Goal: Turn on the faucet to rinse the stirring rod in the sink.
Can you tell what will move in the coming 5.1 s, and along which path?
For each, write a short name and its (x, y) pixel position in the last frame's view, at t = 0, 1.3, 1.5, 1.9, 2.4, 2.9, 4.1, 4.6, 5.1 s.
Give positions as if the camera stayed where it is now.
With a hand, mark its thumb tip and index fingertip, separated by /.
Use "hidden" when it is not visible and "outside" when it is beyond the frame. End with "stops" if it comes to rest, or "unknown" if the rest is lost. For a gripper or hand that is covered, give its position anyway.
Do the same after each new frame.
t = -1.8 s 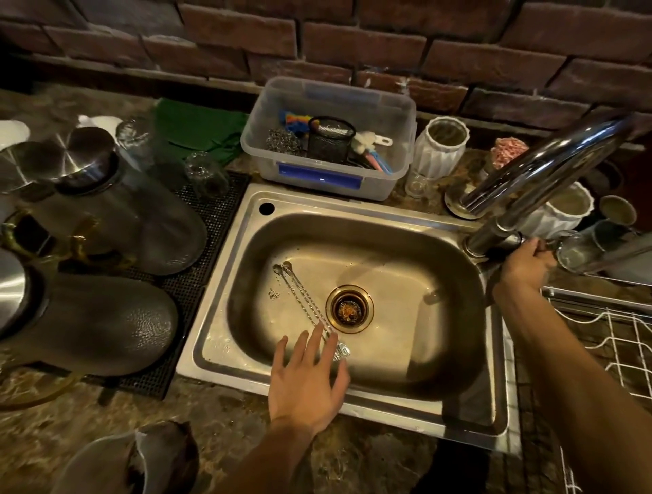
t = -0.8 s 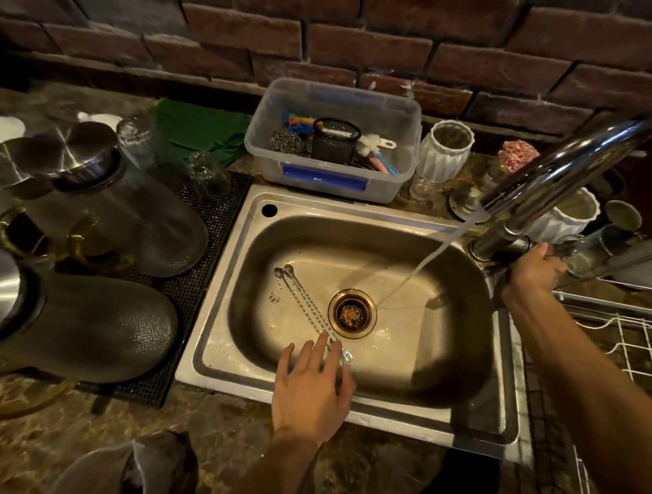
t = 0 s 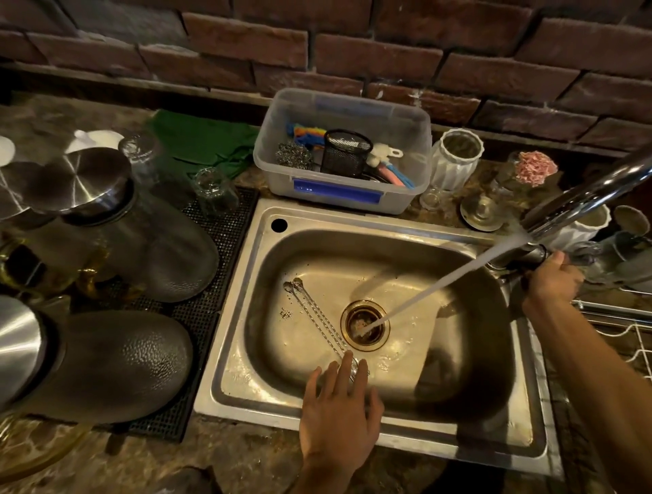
twisted metal stirring rod: (328, 325) (328, 325) (331, 326) (343, 325) (358, 318) (378, 328) (423, 366) (429, 373) (434, 379)
left hand: (376, 395)/(365, 371) (350, 390)/(352, 369) (325, 367)/(336, 354) (318, 371)/(335, 361) (351, 327)/(352, 314) (380, 322)/(382, 313) (391, 316)/(398, 313) (398, 322)/(409, 318) (396, 318)/(401, 308)
right hand: (559, 251)/(547, 264) (347, 331)/(338, 335) (334, 331)/(336, 328) (349, 328)/(348, 336) (367, 327)/(365, 331) (382, 334)/(379, 333) (438, 390)/(433, 384) (441, 404)/(432, 407) (440, 406)/(437, 413)

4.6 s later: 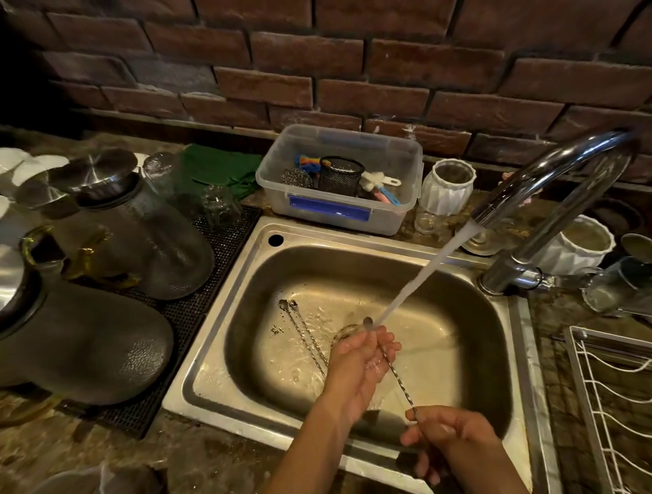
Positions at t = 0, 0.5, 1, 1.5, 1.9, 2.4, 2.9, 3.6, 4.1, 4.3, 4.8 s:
twisted metal stirring rod: (405, 392) (407, 395) (402, 382) (382, 340) (371, 318) (360, 296) (341, 270) (373, 296) (390, 334) (389, 339) (378, 338)
left hand: (378, 337)/(390, 334) (376, 333)/(384, 324) (373, 317)/(379, 313) (379, 310)/(383, 306) (375, 304)/(378, 290) (361, 281)/(365, 266) (339, 253)/(343, 241) (364, 281)/(370, 262) (385, 321)/(387, 306) (378, 334)/(384, 322) (379, 327)/(378, 325)
right hand: (416, 427)/(405, 430) (412, 427)/(406, 433) (413, 406)/(404, 422) (390, 359)/(381, 354) (379, 329)/(367, 332) (403, 288)/(363, 308) (396, 268)/(352, 287) (429, 293)/(376, 313) (391, 355)/(386, 355) (381, 366)/(386, 362) (373, 355)/(378, 365)

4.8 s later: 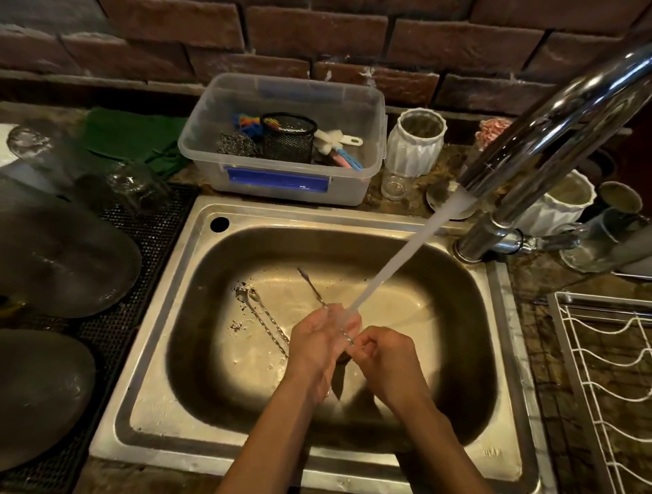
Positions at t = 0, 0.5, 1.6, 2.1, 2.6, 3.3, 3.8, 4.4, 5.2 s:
twisted metal stirring rod: (349, 339) (369, 332) (376, 343) stops
twisted metal stirring rod: (286, 338) (286, 338) (281, 342) (297, 339) (318, 328) (339, 350) (352, 363) (376, 381) (375, 372)
left hand: (351, 315)/(350, 311) (324, 335)/(335, 334) (264, 334)/(269, 333) (268, 335)/(274, 332) (315, 326)/(319, 316) (335, 330)/(336, 318) (336, 336)/(341, 324) (341, 339)/(341, 325) (347, 338)/(345, 315)
right hand: (347, 346)/(353, 356) (378, 335)/(380, 339) (289, 345)/(289, 349) (301, 336)/(300, 340) (328, 345)/(318, 348) (349, 356)/(338, 361) (368, 371)/(359, 372) (396, 392)/(383, 389) (417, 417)/(403, 401)

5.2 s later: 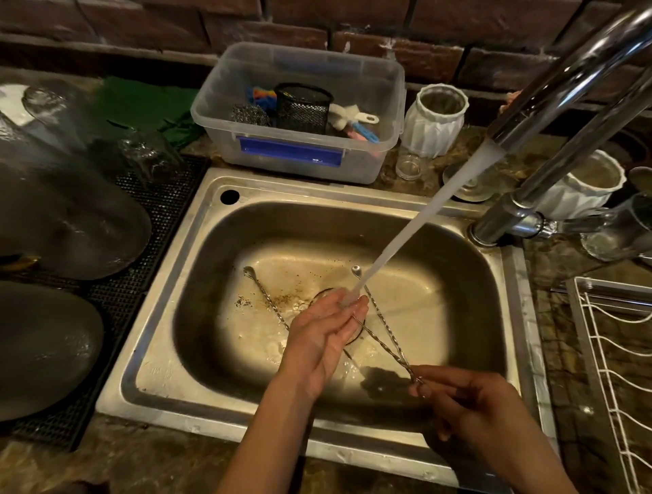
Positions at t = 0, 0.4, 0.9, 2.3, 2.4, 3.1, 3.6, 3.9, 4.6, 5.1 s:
twisted metal stirring rod: (382, 344) (383, 341) (377, 334) (318, 253) (316, 249) (308, 245) (319, 271) (323, 282) (337, 290) (373, 334)
left hand: (354, 314)/(353, 293) (348, 300)/(351, 288) (358, 289)/(361, 281) (322, 238)/(321, 223) (321, 235)/(318, 221) (318, 236)/(312, 225) (331, 261)/(326, 249) (339, 268)/(333, 256) (346, 279)/(340, 267) (351, 275)/(355, 270)
right hand: (422, 395)/(409, 377) (428, 396)/(415, 381) (401, 366)/(389, 366) (389, 252)/(338, 269) (389, 249)/(337, 265) (377, 255)/(329, 269) (395, 280)/(335, 290) (392, 289)/(340, 299) (360, 329)/(352, 311) (391, 384)/(380, 358)

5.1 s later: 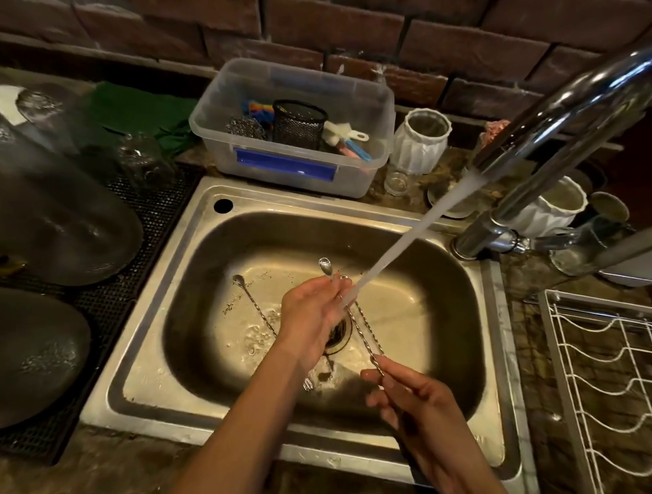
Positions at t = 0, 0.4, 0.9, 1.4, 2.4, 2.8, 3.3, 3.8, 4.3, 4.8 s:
twisted metal stirring rod: (365, 341) (372, 360) (359, 349) (339, 332) (362, 327) (369, 332) stops
twisted metal stirring rod: (273, 331) (273, 331) (273, 331) (273, 331) (273, 331) (272, 326) (299, 316) (325, 316) (335, 331) (352, 353)
left hand: (341, 285)/(345, 281) (334, 289)/(342, 290) (341, 300)/(342, 298) (331, 299)/(340, 291) (261, 315)/(271, 308) (230, 318)/(240, 309) (272, 312)/(278, 307) (318, 301)/(327, 300) (320, 304)/(332, 302) (323, 312)/(333, 309)
right hand: (379, 390)/(368, 365) (391, 409)/(375, 388) (378, 382)/(365, 374) (342, 332)/(333, 336) (347, 321)/(348, 320) (266, 324)/(277, 321) (299, 320)/(299, 326) (330, 327)/(320, 335) (344, 338)/(331, 338) (359, 358)/(348, 362)

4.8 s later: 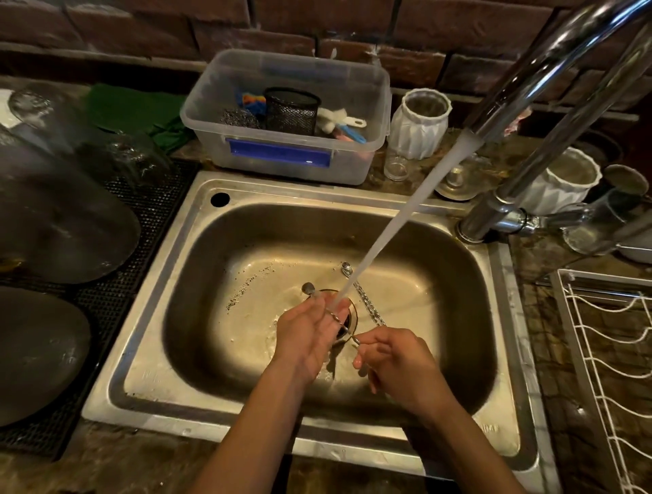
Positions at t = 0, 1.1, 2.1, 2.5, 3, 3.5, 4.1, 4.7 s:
twisted metal stirring rod: (357, 342) (385, 365) (378, 367) (362, 336) (344, 306) (324, 277) (300, 246) (292, 252)
left hand: (325, 303)/(336, 299) (342, 315)/(349, 303) (337, 301)/(347, 299) (340, 289)/(346, 284) (352, 288)/(351, 281) (328, 273)/(330, 261) (300, 244)/(304, 227) (292, 252)/(290, 227)
right hand: (364, 348)/(353, 352) (401, 383)/(398, 400) (389, 392)/(383, 396) (375, 364)/(370, 366) (353, 321)/(348, 323) (358, 276)/(331, 300) (358, 249)/(324, 273) (356, 253)/(323, 273)

